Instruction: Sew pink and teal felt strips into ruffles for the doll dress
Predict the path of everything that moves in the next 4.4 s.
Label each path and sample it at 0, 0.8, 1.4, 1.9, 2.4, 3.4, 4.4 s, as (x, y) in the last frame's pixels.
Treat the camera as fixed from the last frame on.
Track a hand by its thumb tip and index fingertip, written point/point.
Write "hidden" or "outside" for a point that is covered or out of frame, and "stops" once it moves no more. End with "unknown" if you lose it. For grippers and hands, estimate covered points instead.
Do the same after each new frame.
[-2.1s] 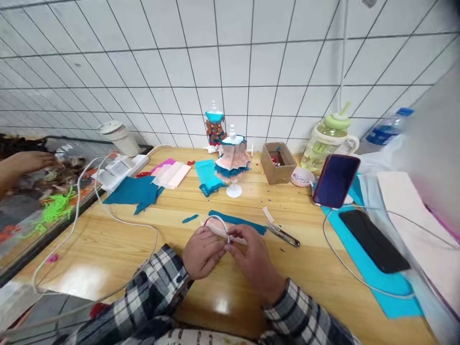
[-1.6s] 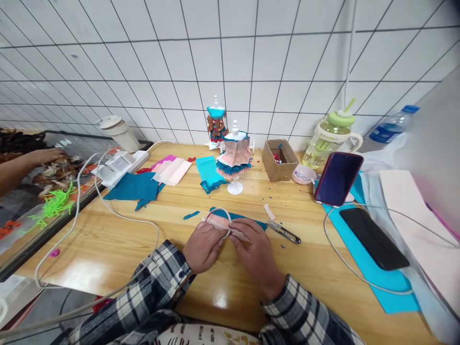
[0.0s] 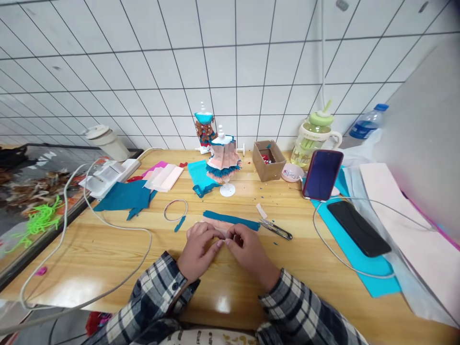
short piece of double-sided tape: (224, 239) (225, 227) (225, 230) (225, 235) (222, 236) (219, 241) (216, 246)
left hand: (223, 241)/(225, 240) (217, 235)/(228, 227) (220, 235)/(228, 232) (222, 239)/(228, 235) (220, 234)/(224, 234) (215, 242)/(217, 247) (212, 249)/(217, 253)
right hand: (230, 241)/(229, 242) (228, 235)/(223, 229) (227, 235)/(223, 233) (229, 235)/(227, 237) (226, 237)/(222, 235) (220, 239)/(224, 243) (272, 149)/(266, 147)

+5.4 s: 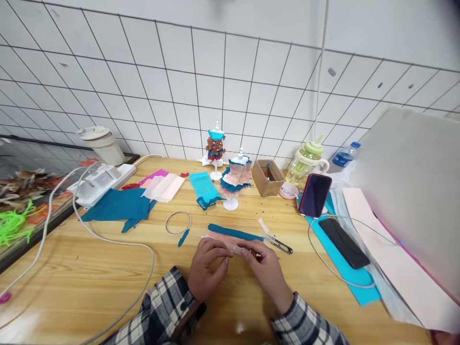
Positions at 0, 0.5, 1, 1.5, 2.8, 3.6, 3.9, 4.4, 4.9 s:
short piece of double-sided tape: (234, 249) (234, 251) (230, 256) (229, 256) (231, 250) (229, 253) (232, 255) (211, 240) (209, 244)
left hand: (226, 256)/(233, 257) (228, 259)/(236, 261) (226, 259)/(231, 260) (225, 256)/(228, 260) (226, 254)/(231, 254) (227, 255)/(231, 256) (225, 263)/(231, 252) (208, 245)/(207, 241) (208, 246)/(208, 245)
right hand: (242, 249)/(236, 243) (238, 251)/(237, 255) (238, 254)/(231, 245) (266, 220)/(264, 219) (234, 255)/(232, 252) (234, 254)/(231, 253) (240, 257)/(237, 261) (218, 229)/(213, 230) (214, 236)/(210, 239)

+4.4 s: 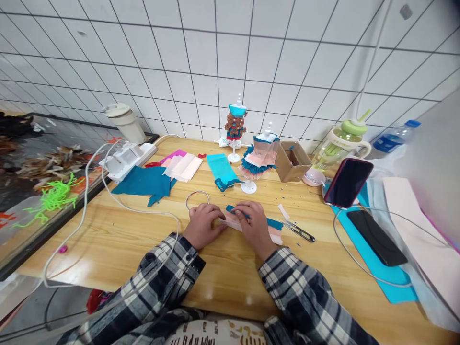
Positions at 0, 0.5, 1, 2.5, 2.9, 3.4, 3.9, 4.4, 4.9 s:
right hand: (236, 209)/(231, 210) (232, 216)/(227, 218) (230, 218)/(226, 219) (232, 224)/(227, 221) stops

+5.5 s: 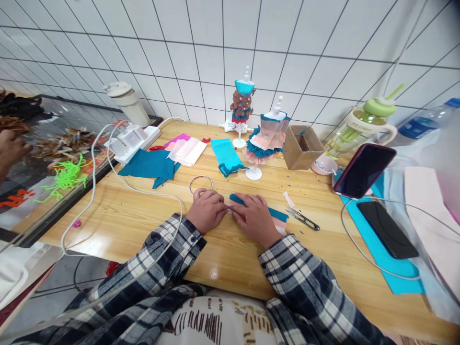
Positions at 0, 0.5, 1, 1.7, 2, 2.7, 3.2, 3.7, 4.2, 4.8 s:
left hand: (227, 208)/(227, 210) (226, 208)/(226, 211) (226, 208)/(225, 211) (226, 207)/(228, 207) (227, 207)/(227, 207) (226, 206)/(226, 208) (227, 205)/(227, 208) (228, 206)/(227, 207) (226, 204)/(226, 203) (228, 221)/(230, 207)

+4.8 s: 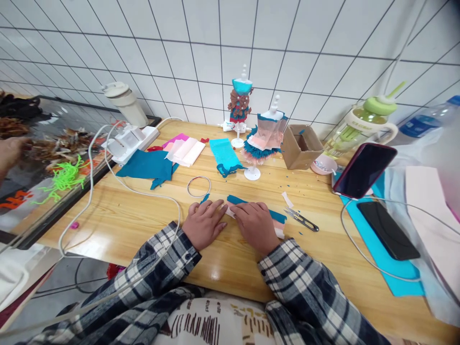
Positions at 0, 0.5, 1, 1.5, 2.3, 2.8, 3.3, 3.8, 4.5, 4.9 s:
thin white tape roll: (199, 187) (199, 187) (199, 187) (198, 187) (248, 203) (247, 204) (244, 207) (211, 185) (199, 185) (199, 185)
short piece of double-sided tape: hidden hidden hidden hidden hidden hidden hidden (278, 225) (251, 219) (251, 217)
left hand: (226, 222)/(229, 207) (242, 250)/(248, 219) (242, 253)/(250, 221) (191, 195)/(193, 194) (248, 220)/(253, 214) (250, 221)/(259, 213) (251, 221)/(256, 212) (209, 190)/(214, 193) (252, 223)/(254, 215) (248, 220)/(250, 221)
right hand: (237, 214)/(230, 208) (277, 230)/(276, 226) (280, 227)/(277, 225) (288, 223)/(283, 218) (258, 218)/(263, 198) (264, 215)/(262, 207) (264, 214)/(261, 206) (268, 218)/(264, 218) (259, 216)/(257, 218) (260, 215)/(261, 205)

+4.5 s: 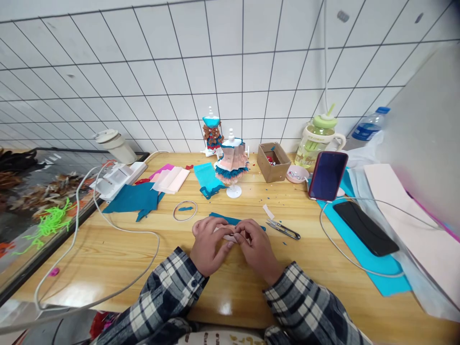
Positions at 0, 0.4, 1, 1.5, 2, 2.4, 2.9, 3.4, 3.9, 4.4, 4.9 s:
short piece of double-sided tape: (231, 238) (231, 236) (231, 233) (233, 237) (233, 234) (227, 235) (223, 233) (220, 227) (226, 230) (234, 231) (240, 231)
left hand: (232, 241)/(235, 234) (227, 239)/(231, 241) (225, 239)/(235, 233) (229, 241)/(236, 239) (231, 239)/(238, 239) (227, 242)/(235, 242) (222, 240)/(231, 240) (221, 232)/(229, 231) (222, 235)/(230, 234) (228, 236)/(232, 225) (234, 242)/(235, 232)
right hand: (238, 234)/(236, 236) (239, 232)/(239, 222) (235, 240)/(230, 234) (238, 237)/(234, 236) (241, 233)/(242, 234) (270, 197)/(277, 199) (279, 159)/(273, 154) (256, 177)/(253, 176) (231, 232)/(229, 229) (242, 230)/(240, 233) (248, 229)/(243, 224)

